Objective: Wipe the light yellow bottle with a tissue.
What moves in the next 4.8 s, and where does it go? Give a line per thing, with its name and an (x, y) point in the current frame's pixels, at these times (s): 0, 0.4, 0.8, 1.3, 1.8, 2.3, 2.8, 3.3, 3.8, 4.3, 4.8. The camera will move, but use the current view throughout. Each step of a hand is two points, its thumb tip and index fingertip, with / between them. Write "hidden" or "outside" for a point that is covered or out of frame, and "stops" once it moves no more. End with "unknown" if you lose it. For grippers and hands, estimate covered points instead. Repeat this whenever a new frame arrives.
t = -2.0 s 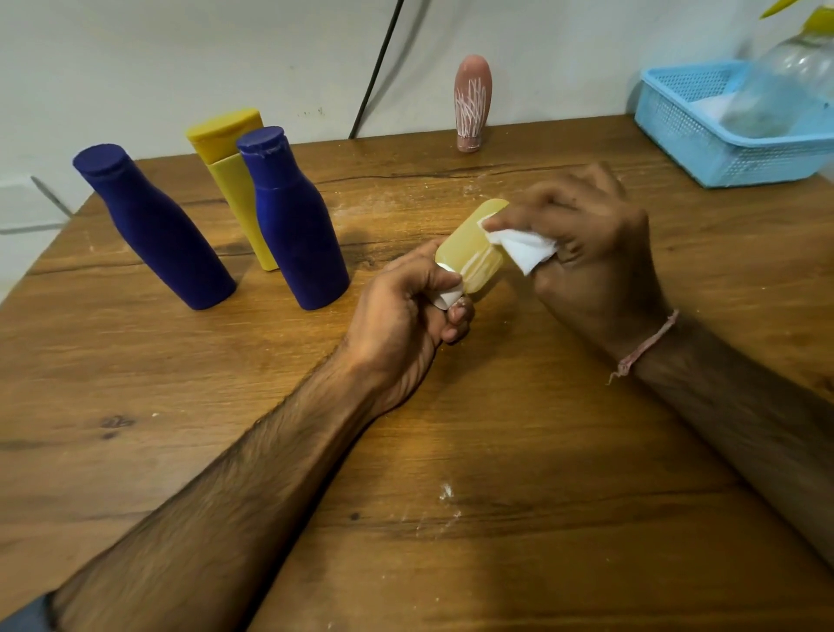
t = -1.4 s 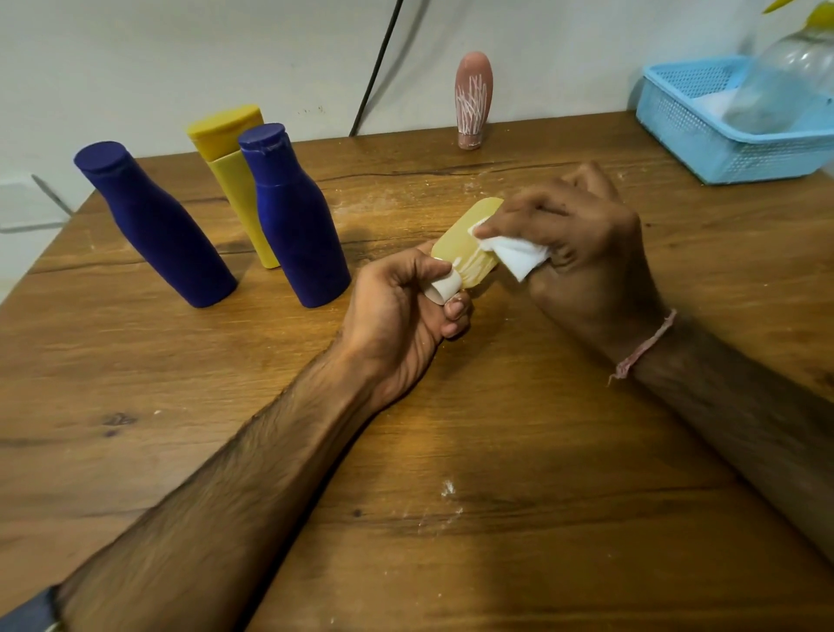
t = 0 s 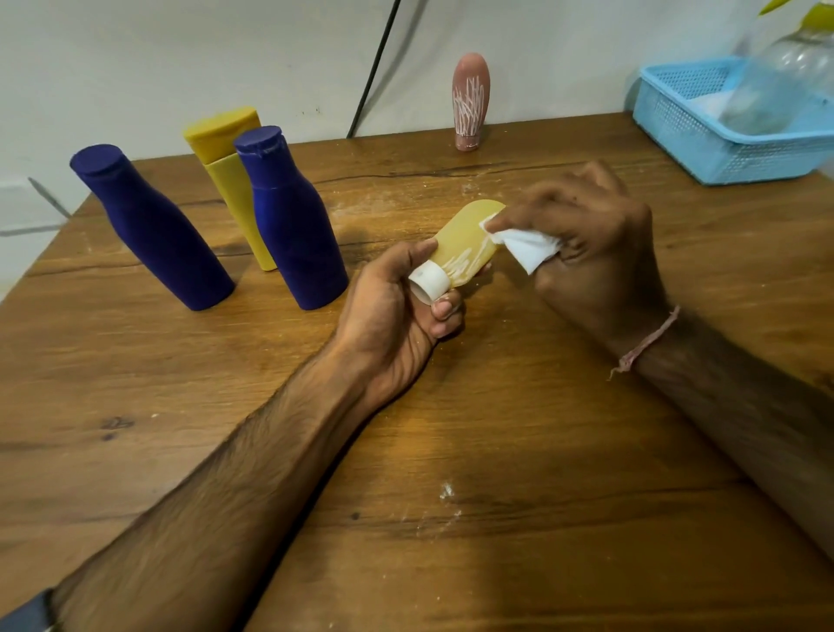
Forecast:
small light yellow bottle with white cap: (460, 248) (457, 248) (447, 242) (448, 244) (453, 246) (456, 235) (458, 238) (476, 239) (469, 227) stops
white tissue: (526, 248) (526, 249) (488, 297) (499, 279) (505, 265) (485, 295) (498, 281) (518, 244) (490, 295) (490, 280) (491, 293)
left hand: (433, 250)/(468, 254) (428, 252)/(461, 251) (425, 254)/(458, 254) (424, 252)/(462, 253) (435, 251)/(464, 253) (442, 251)/(469, 256) (436, 250)/(470, 243) (449, 232)/(487, 263) (446, 243)/(485, 255) stops
right hand: (514, 238)/(500, 212) (511, 251)/(487, 229) (486, 270)/(464, 254) (487, 263)/(468, 245) (491, 255)/(471, 234) (477, 274)/(457, 257) (485, 268)/(466, 251) (504, 229)/(494, 200) (494, 260)/(468, 237) (482, 261)/(464, 240) (493, 257)/(465, 240)

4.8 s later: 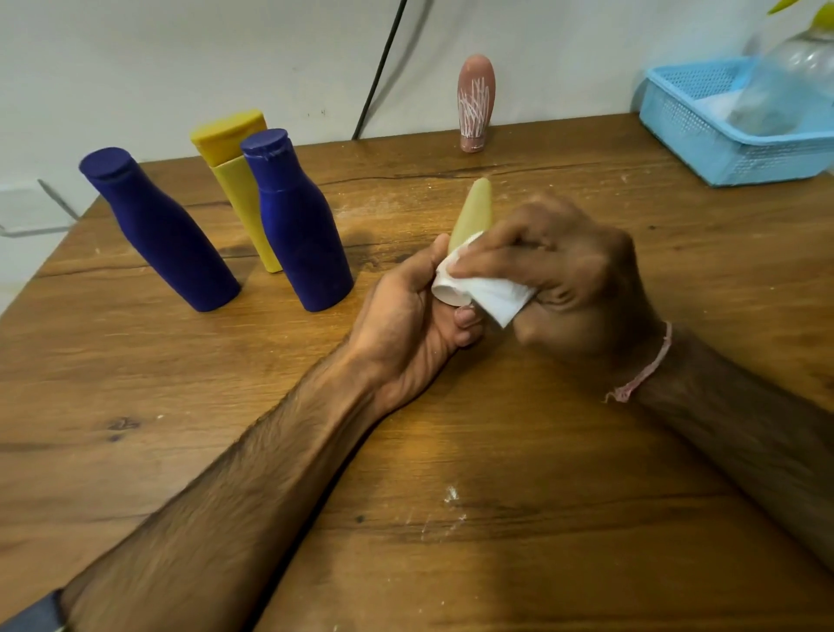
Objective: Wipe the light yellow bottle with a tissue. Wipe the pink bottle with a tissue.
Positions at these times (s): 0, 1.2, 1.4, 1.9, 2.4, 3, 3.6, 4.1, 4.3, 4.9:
small light yellow bottle with white cap: (469, 227) (461, 219) (462, 218) (467, 237) (448, 236) (493, 241) (443, 237) (443, 229) stops
white tissue: (495, 295) (506, 273) (499, 276) (553, 216) (528, 272) (541, 223) (563, 213) (555, 230) (567, 241) (591, 226)
left hand: (447, 240)/(491, 252) (439, 254)/(448, 234) (435, 254)/(461, 216) (445, 216)/(483, 236) (435, 219)/(467, 231) (484, 261)/(483, 204) (478, 265)/(421, 204) (482, 253)/(412, 217) (483, 255)/(413, 218) (594, 31)/outside
right hand: (498, 259)/(469, 241) (501, 253)/(481, 228) (487, 264)/(473, 239) (521, 208)/(519, 190) (517, 231)/(510, 218) (518, 220)/(515, 190) (540, 209)/(535, 201) (538, 228)/(531, 221) (549, 237)/(542, 230) (577, 215)/(567, 214)

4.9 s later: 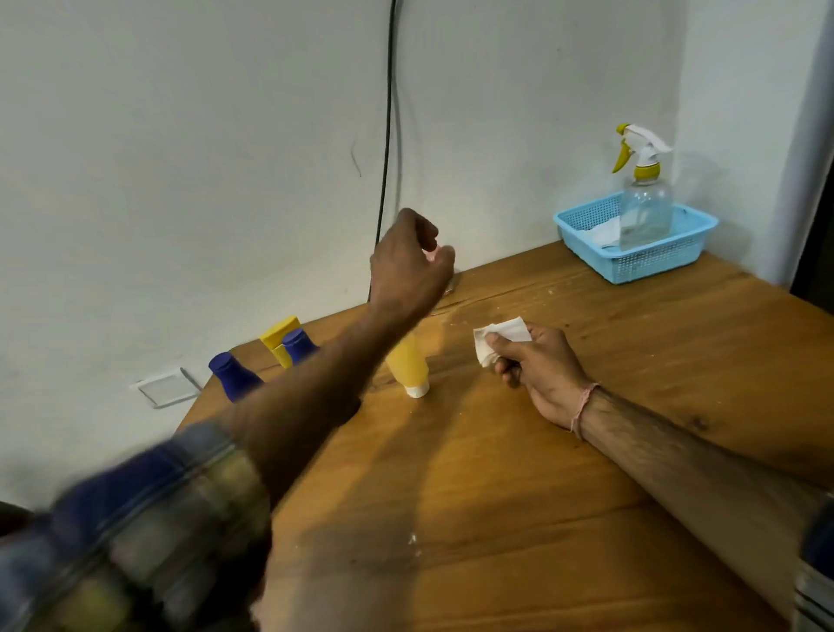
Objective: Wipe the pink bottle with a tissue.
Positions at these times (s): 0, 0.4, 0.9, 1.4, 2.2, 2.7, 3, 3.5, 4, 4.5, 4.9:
small pink bottle: (437, 268) (437, 268) (450, 240) (422, 411) (391, 489) stops
white tissue: (502, 339) (491, 347) (498, 342) (494, 398) (404, 455) (393, 479) (387, 490) (373, 516) (383, 487) (386, 490) (396, 518)
left hand: (447, 250)/(432, 236) (425, 257)/(437, 238) (442, 225)/(432, 210) (397, 386)/(397, 378) (362, 454)/(376, 449) (363, 459)/(377, 456) (362, 462)/(375, 458) (363, 461)/(375, 458) (361, 462)/(375, 458) (360, 462)/(374, 457) (359, 460)/(371, 453)
right hand: (487, 334)/(487, 334) (479, 346)/(477, 344) (487, 341)/(484, 340) (477, 398)/(475, 394) (404, 455)/(379, 436) (387, 475)/(369, 460) (381, 487)/(364, 472) (356, 512)/(356, 492) (358, 495)/(369, 475) (371, 499)/(368, 480) (389, 530)/(373, 505)

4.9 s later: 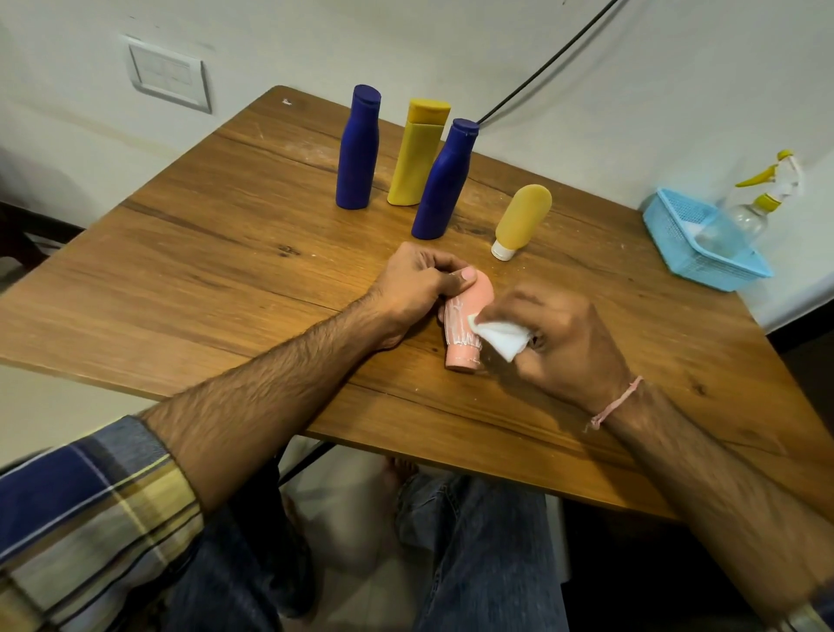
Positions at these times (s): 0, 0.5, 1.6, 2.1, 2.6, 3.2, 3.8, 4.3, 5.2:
small pink bottle: (465, 319) (465, 320) (467, 332) (484, 305) (493, 300) (489, 307) (491, 312) (499, 307) (506, 321)
white tissue: (503, 337) (508, 340) (506, 337) (516, 333) (498, 339) (528, 307) (525, 316) (551, 323) (542, 350)
left hand: (465, 278)/(474, 279) (465, 279)/(473, 275) (481, 287)/(471, 296) (494, 309)/(497, 260) (478, 346)/(501, 265) (467, 324)/(497, 254) (466, 328)/(504, 260) (479, 322)/(484, 268) (485, 338)/(479, 302)
right hand: (493, 343)/(482, 318) (498, 341)/(489, 316) (485, 342)/(476, 324) (502, 323)/(491, 309) (500, 336)/(489, 311) (523, 310)/(506, 286) (521, 318)/(507, 288) (548, 328)/(535, 298) (553, 358)/(540, 323)

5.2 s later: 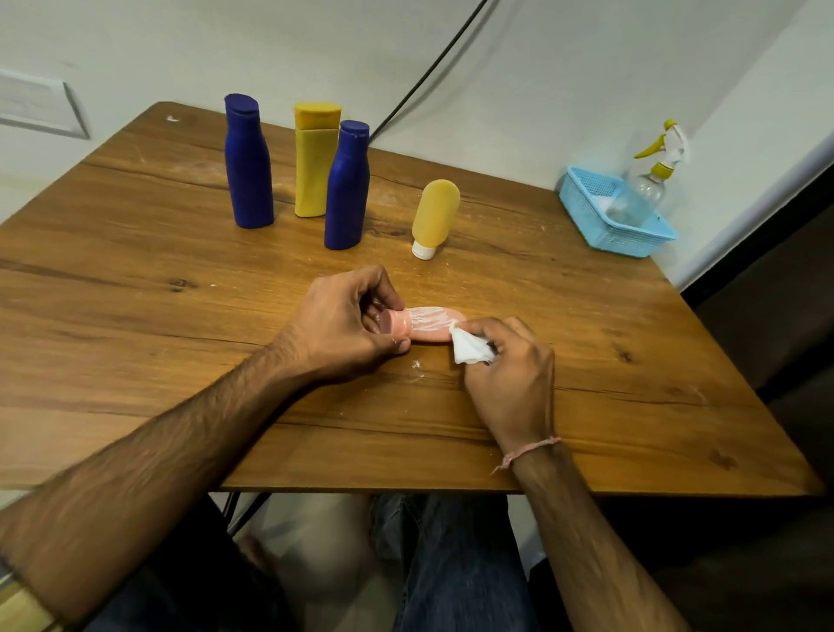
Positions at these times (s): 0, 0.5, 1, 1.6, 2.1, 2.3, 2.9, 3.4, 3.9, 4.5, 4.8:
small pink bottle: (427, 324) (425, 329) (429, 330) (424, 327) (421, 331) (424, 332) (430, 334) (436, 338) (425, 342) (437, 284) (430, 273)
white tissue: (470, 347) (459, 350) (467, 342) (438, 358) (451, 343) (456, 333) (466, 340) (473, 343) (448, 341) (544, 296) (511, 274)
left hand: (409, 344)/(397, 309) (403, 353)/(397, 319) (402, 354)/(402, 327) (415, 349)/(402, 314) (416, 349)/(400, 318) (415, 349)/(402, 316) (407, 348)/(401, 323) (401, 359)/(405, 335) (402, 363)/(405, 339) (404, 298)/(398, 279) (386, 262)/(393, 290)
right hand: (482, 353)/(465, 319) (477, 354)/(452, 323) (472, 347)/(454, 315) (447, 361)/(433, 327) (451, 347)/(439, 316) (451, 338)/(443, 309) (470, 338)/(452, 309) (487, 344)/(469, 312) (446, 329)/(431, 315) (519, 292)/(526, 271) (486, 266)/(494, 244)

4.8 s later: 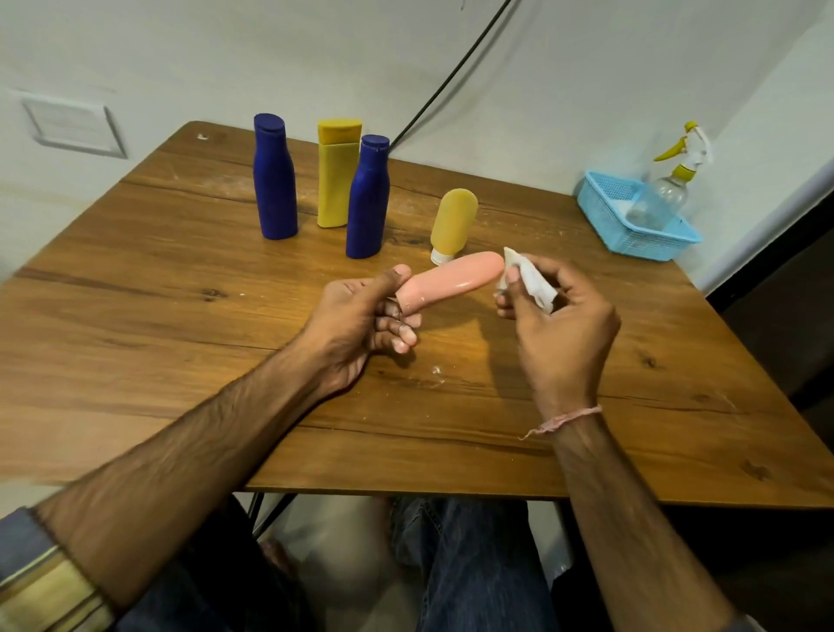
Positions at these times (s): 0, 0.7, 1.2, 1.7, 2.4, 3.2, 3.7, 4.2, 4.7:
small pink bottle: (450, 280) (445, 275) (443, 258) (405, 258) (428, 259) (458, 279) (469, 263) (517, 254) (517, 255)
white tissue: (530, 280) (427, 319) (477, 295) (416, 324) (486, 333) (491, 334) (535, 316) (581, 309) (588, 312)
left hand: (407, 270)/(414, 297) (413, 276)/(421, 303) (410, 271)/(428, 294) (413, 277)/(429, 292) (447, 316)/(443, 290) (461, 335)/(433, 305) (472, 303)/(453, 279) (512, 277)/(500, 261) (505, 289)/(487, 262)
right hand: (505, 273)/(514, 251) (429, 312)/(422, 285) (459, 290)/(463, 267) (404, 314)/(404, 302) (467, 325)/(471, 308) (470, 337)/(465, 319) (511, 308)/(514, 295) (580, 298)/(581, 291) (605, 294)/(583, 302)

